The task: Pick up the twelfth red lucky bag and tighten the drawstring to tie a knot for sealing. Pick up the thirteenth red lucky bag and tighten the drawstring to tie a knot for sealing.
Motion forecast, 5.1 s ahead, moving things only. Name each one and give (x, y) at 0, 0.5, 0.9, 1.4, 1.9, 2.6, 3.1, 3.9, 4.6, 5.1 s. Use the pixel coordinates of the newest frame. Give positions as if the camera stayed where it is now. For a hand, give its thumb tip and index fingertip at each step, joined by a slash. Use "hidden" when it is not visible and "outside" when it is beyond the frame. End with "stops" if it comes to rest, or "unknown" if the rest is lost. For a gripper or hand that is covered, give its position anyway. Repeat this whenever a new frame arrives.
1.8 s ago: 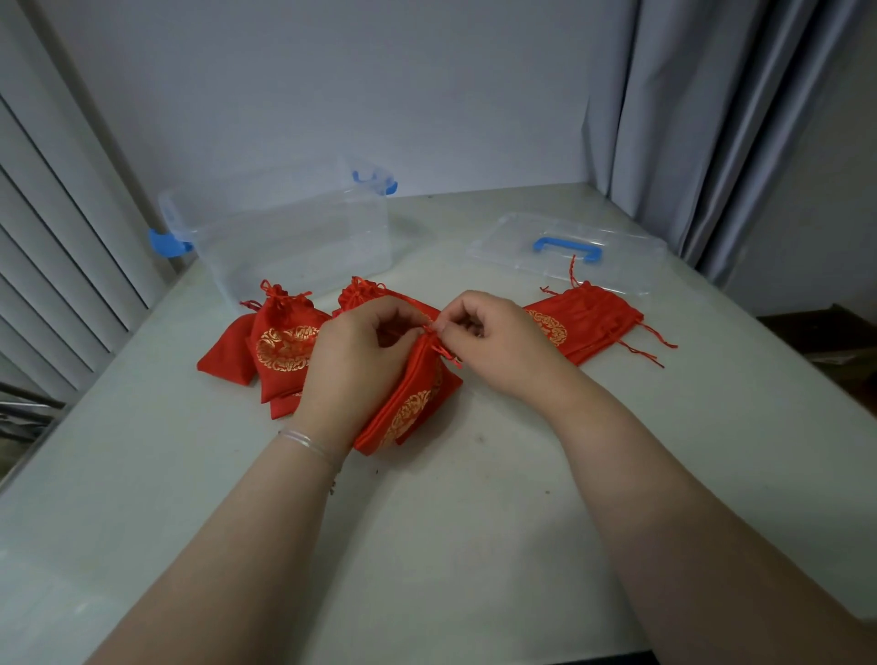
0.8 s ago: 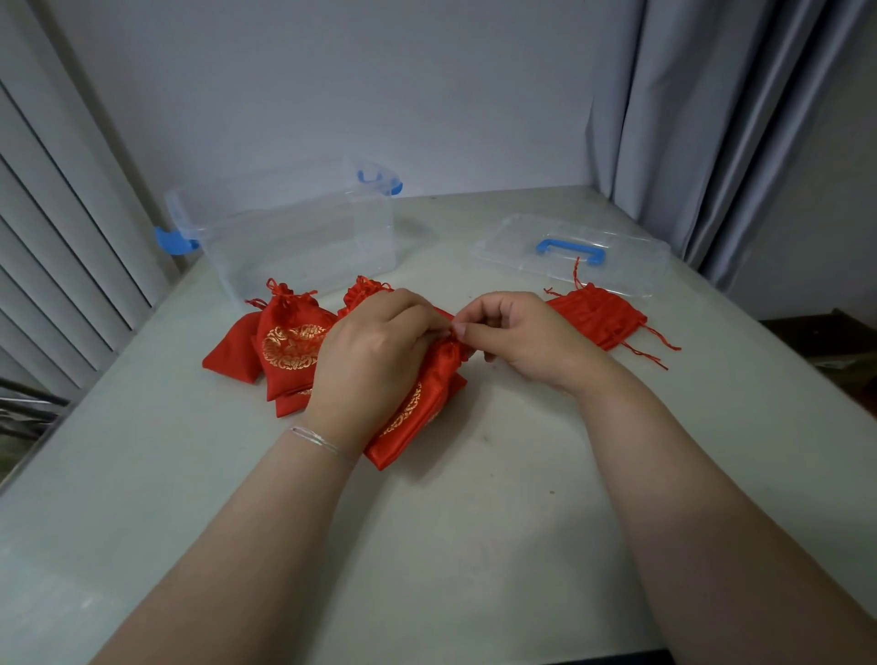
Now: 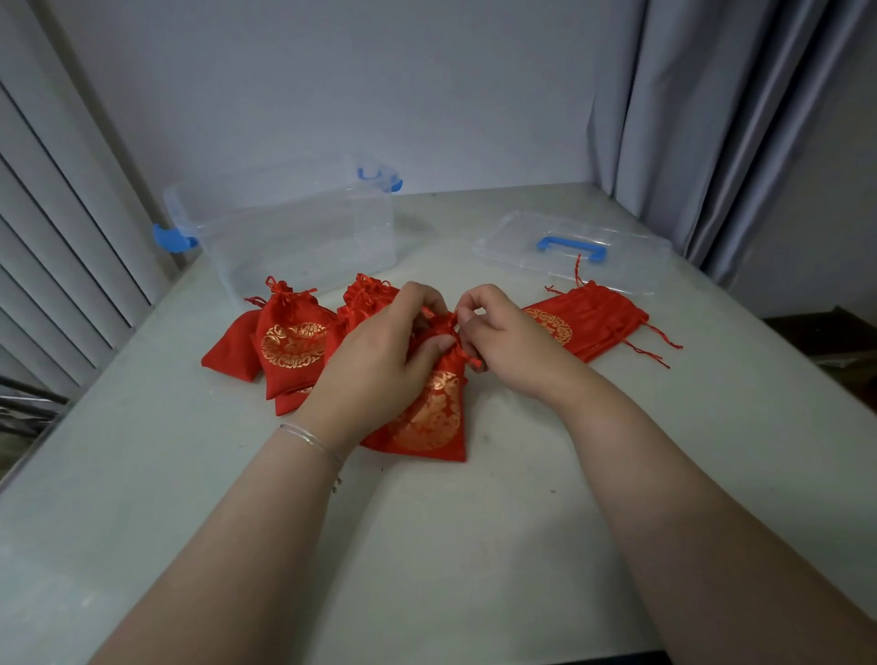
red lucky bag with gold emblem: (426, 404) (428, 402) (519, 421) stops
red lucky bag with gold emblem: (581, 321) (559, 320) (534, 313) (395, 334) (420, 353) (470, 370) (501, 383) (467, 424) (438, 396) (456, 392)
left hand: (448, 334)/(441, 312) (430, 355)/(404, 307) (441, 304)/(448, 312) (397, 302)/(408, 300) (371, 272)/(421, 299) (368, 296)/(395, 323) (403, 278)/(425, 317) (457, 335)/(454, 353) (431, 316)/(442, 321) (418, 327)/(423, 322)
right hand: (457, 311)/(454, 317) (516, 338)/(542, 320) (529, 300)/(532, 303) (403, 337)/(418, 326) (456, 284)/(446, 291) (571, 242)/(541, 260) (470, 268)/(460, 305) (459, 272)/(428, 285) (439, 332)/(434, 332) (464, 294)/(466, 307)

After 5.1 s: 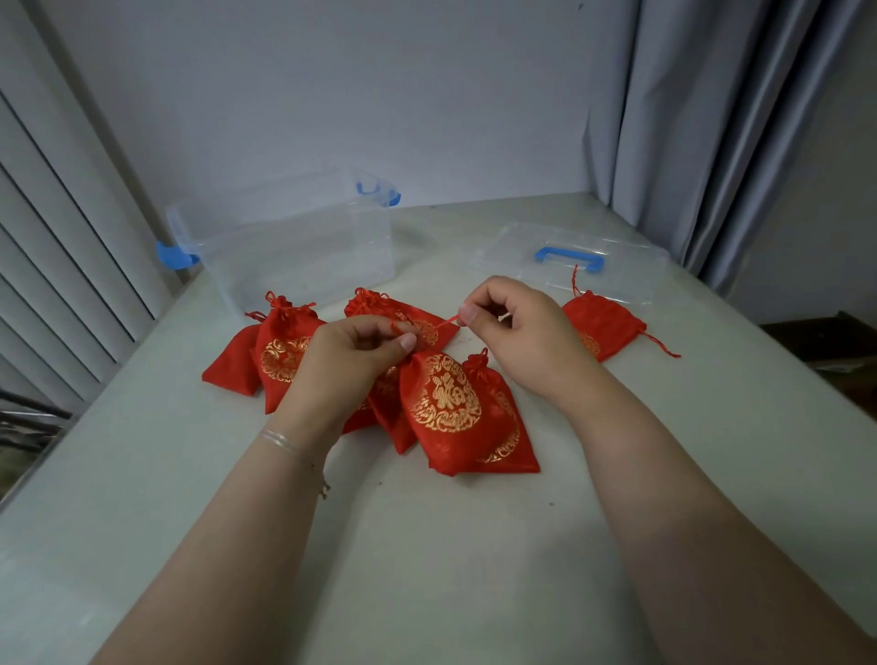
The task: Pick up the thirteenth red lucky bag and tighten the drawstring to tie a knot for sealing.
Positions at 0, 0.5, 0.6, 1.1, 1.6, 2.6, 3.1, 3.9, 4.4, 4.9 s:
red lucky bag with gold emblem: (449, 406) (479, 401) (461, 411) (446, 405) (433, 418) (457, 407) (448, 402) (442, 429) (433, 435) (434, 406)
left hand: (414, 340)/(419, 336) (431, 356)/(435, 343) (421, 352)/(433, 339) (430, 330)/(436, 322) (422, 337)/(440, 330) (420, 333)/(430, 331) (427, 319)/(422, 330) (429, 358)/(428, 350) (438, 353)/(436, 352) (416, 339)/(414, 327)
right hand: (459, 307)/(461, 320) (448, 343)/(434, 339) (445, 342)/(433, 338) (449, 334)/(452, 348) (450, 335)/(447, 337) (454, 331)/(454, 330) (448, 332)/(452, 333) (427, 345)/(423, 342) (439, 347)/(408, 328) (424, 342)/(428, 349)

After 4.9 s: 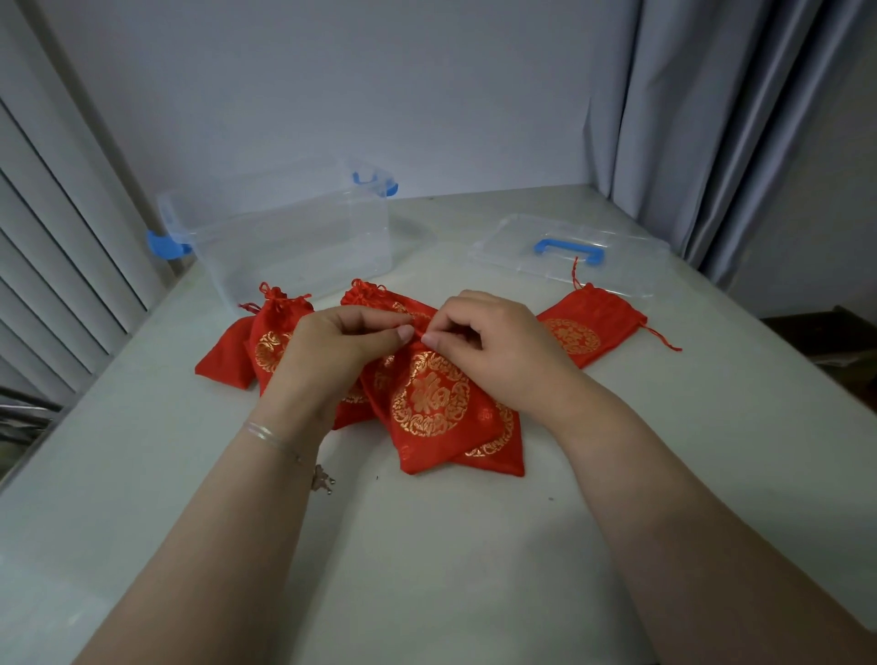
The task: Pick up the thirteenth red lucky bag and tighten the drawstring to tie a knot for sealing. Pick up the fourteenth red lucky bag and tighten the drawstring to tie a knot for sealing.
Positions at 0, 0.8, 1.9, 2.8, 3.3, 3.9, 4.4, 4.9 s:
red lucky bag with gold emblem: (433, 399) (444, 408) (424, 411) (414, 395) (385, 373) (280, 390) stops
red lucky bag with gold emblem: (586, 328) (586, 328) (586, 328) (586, 328) (580, 315) (553, 294) (370, 312) (424, 362)
left hand: (414, 331)/(413, 319) (425, 338)/(429, 330) (431, 330)/(441, 318) (409, 327)/(411, 327) (340, 321)/(350, 294) (415, 316)/(415, 316) (349, 273)/(394, 283) (410, 307)/(430, 306)
right hand: (423, 334)/(427, 341) (439, 331)/(435, 332) (442, 330)/(428, 319) (450, 326)/(454, 325) (525, 342)/(552, 322) (545, 294)/(546, 287) (400, 347)/(391, 338) (447, 284)/(446, 333)

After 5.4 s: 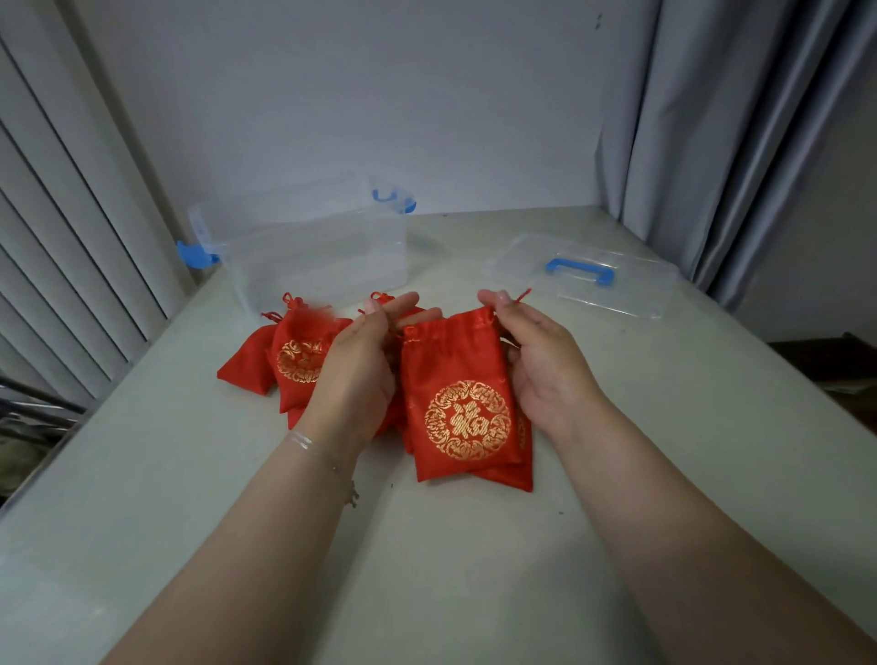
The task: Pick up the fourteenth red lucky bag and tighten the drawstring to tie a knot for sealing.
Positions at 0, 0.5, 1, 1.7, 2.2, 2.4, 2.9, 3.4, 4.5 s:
red lucky bag with gold emblem: (460, 400) (480, 379) (472, 392) (445, 432) (426, 451) (431, 448) (436, 456) (456, 415) (432, 407)
left hand: (374, 297)/(417, 303) (387, 307)/(397, 350) (386, 316)/(393, 332) (467, 344)/(449, 312) (460, 369)/(460, 324) (453, 366)/(458, 333) (471, 385)/(471, 352) (423, 339)/(436, 334) (443, 335)/(456, 328)
right hand: (489, 292)/(470, 297) (590, 274)/(550, 278) (599, 254)/(563, 285) (446, 323)/(436, 338) (444, 326)/(428, 341) (443, 324)/(423, 341) (496, 290)/(475, 302) (468, 317)/(457, 337) (458, 350)/(447, 342)

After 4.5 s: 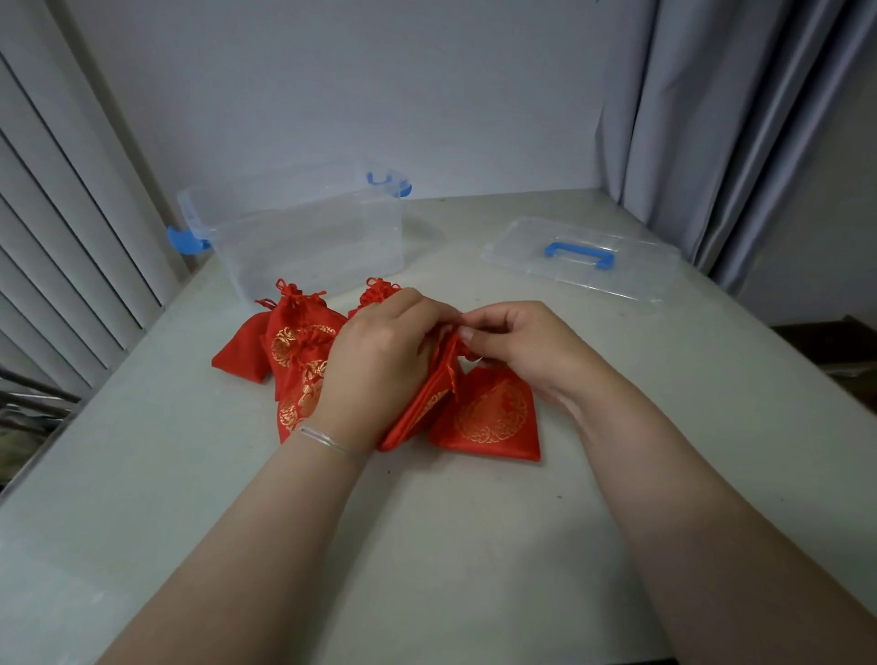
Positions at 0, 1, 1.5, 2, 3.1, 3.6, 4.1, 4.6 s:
red lucky bag with gold emblem: (428, 392) (456, 421) (397, 416) (402, 437) (412, 408) (409, 408) (422, 410) (424, 411)
left hand: (439, 320)/(452, 313) (477, 345)/(463, 348) (438, 316)/(431, 350) (441, 359)/(440, 355) (443, 343)/(443, 335) (426, 340)/(443, 330) (445, 334)/(452, 326) (447, 337)/(444, 333)
right hand: (454, 335)/(443, 327) (471, 321)/(470, 327) (443, 345)/(449, 344) (433, 347)/(433, 349) (448, 340)/(425, 330) (433, 336)/(438, 342) (454, 342)/(447, 337) (460, 340)/(458, 345)

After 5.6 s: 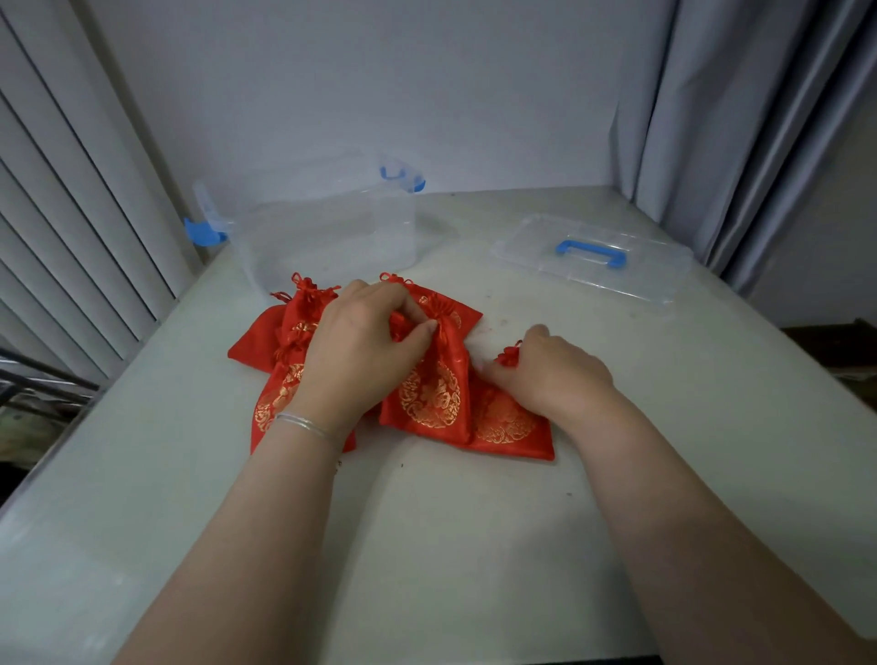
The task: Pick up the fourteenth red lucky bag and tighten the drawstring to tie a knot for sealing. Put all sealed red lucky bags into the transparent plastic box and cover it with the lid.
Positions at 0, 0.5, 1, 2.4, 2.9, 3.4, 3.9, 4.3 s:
red lucky bag with gold emblem: (507, 415) (498, 362) (439, 407) (412, 260) stops
red lucky bag with gold emblem: (281, 398) (281, 398) (296, 412) (294, 406) (294, 406) (313, 408) (309, 203) (337, 185)
red lucky bag with gold emblem: (430, 388) (425, 411) (403, 428) (368, 267) stops
bunch of red lucky bags: (302, 329) (302, 329) (346, 345) (345, 348) (334, 345) (340, 347) (338, 139) (358, 142)
transparent plastic box with blue latches: (312, 226) (312, 226) (312, 226) (364, 218) (350, 205) stops
left hand: (433, 322)/(418, 325) (425, 355)/(429, 313) (339, 398)/(339, 269) (323, 212)/(331, 223) (294, 344)/(295, 277) (315, 386)/(332, 295) (324, 175)/(304, 101) (340, 164)/(331, 102)
right hand: (474, 354)/(531, 349) (467, 325)/(471, 306) (390, 399)/(414, 274) (382, 218)/(412, 155) (346, 393)/(358, 294) (338, 385)/(340, 310) (353, 159)/(325, 110) (396, 150)/(360, 100)

